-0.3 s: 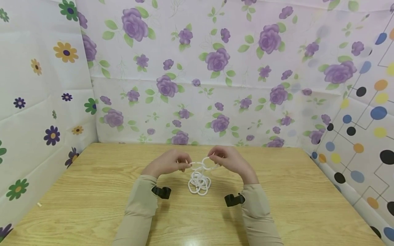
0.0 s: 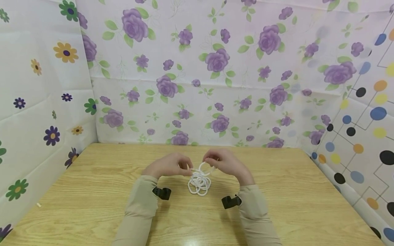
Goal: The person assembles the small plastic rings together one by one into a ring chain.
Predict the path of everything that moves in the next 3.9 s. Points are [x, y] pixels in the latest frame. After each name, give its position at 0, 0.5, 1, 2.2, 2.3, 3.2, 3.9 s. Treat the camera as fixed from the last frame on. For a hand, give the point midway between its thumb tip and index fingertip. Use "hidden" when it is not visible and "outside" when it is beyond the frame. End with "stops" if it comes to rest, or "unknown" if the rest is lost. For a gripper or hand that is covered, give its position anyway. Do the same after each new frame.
white plastic ring chain: [199, 180] [199, 181] [199, 179] [189, 177] [189, 177] [195, 173] [199, 171]
left hand: [191, 171] [193, 168] [193, 162] [176, 137] [173, 135] [150, 139] [146, 152]
right hand: [201, 160] [195, 161] [200, 160] [204, 180] [206, 181] [234, 160] [251, 166]

